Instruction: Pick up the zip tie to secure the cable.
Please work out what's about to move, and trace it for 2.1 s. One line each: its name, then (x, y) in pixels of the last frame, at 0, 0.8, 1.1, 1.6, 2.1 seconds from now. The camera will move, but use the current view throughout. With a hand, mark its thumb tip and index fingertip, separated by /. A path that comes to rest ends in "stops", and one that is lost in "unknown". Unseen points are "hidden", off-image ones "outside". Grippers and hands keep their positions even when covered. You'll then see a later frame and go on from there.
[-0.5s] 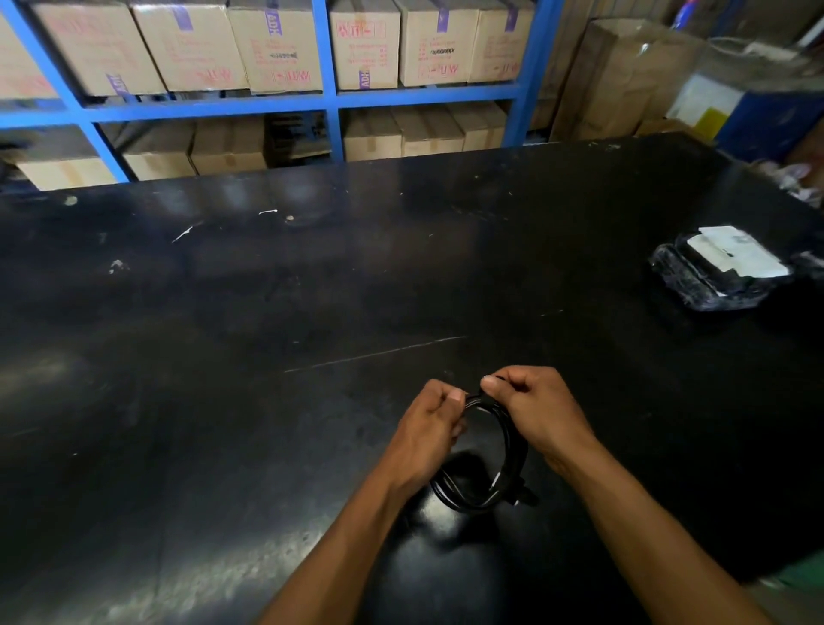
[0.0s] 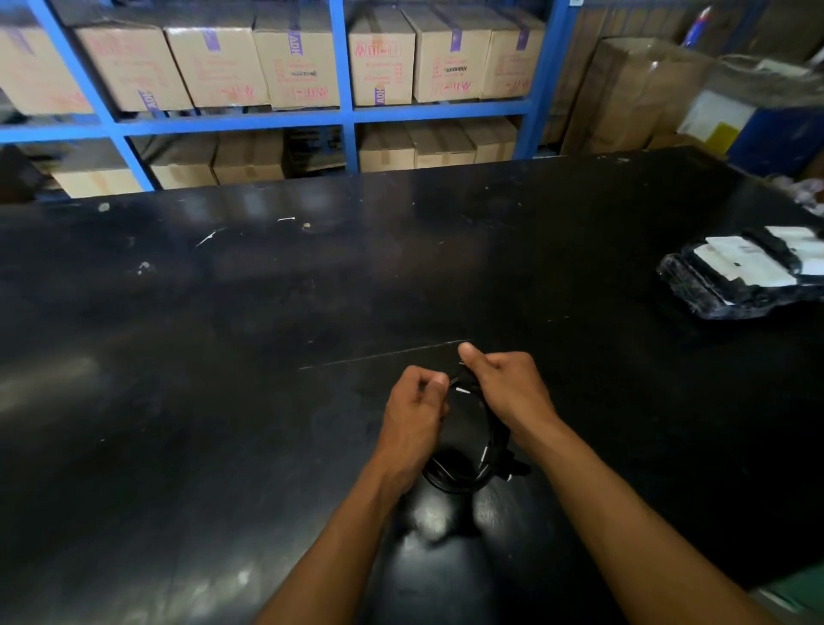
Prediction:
coiled black cable: (463, 436) (355, 442) (355, 411) (349, 347) (339, 319)
left hand: (440, 374)/(445, 387) (314, 416)/(333, 407) (321, 396)/(327, 383) (324, 343)/(328, 336) (321, 329)/(311, 324)
right hand: (461, 342)/(470, 386) (382, 437)/(376, 423) (377, 400)/(380, 395) (368, 337)/(375, 329) (360, 315)/(367, 304)

